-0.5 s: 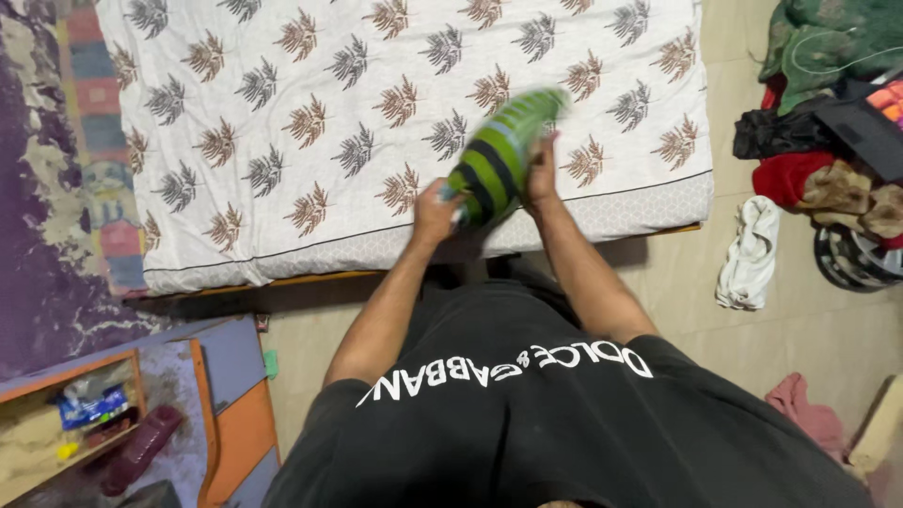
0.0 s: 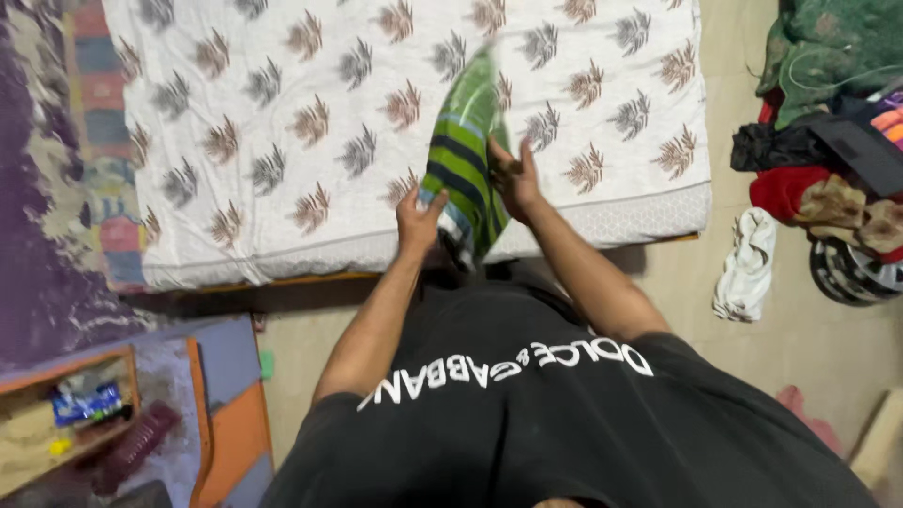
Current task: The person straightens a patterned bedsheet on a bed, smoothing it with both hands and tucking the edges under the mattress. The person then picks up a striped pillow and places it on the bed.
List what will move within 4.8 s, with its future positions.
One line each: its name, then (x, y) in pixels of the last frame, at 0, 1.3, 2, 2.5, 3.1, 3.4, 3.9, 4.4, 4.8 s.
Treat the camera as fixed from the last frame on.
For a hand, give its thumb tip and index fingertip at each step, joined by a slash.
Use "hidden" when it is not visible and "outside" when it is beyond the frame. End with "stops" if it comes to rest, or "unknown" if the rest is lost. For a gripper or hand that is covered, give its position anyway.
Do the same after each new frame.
green striped pillow: (466, 158) (505, 170) (510, 179) (491, 180) (483, 194) (489, 201) (487, 199) (486, 199) (468, 167)
left hand: (452, 193)/(446, 188) (416, 197)/(418, 184) (403, 176)/(392, 175) (519, 213)/(461, 161) (491, 226)/(486, 197) (480, 233)/(485, 201) (508, 236)/(486, 177) (517, 221)/(488, 194) (415, 191)/(382, 176)
right hand: (526, 142)/(493, 137) (513, 172)/(515, 162) (527, 189)/(526, 180) (512, 187)/(510, 181) (506, 176)/(512, 162) (528, 185)/(556, 133) (528, 189)/(542, 161) (544, 176)/(540, 123) (490, 175)/(496, 128)

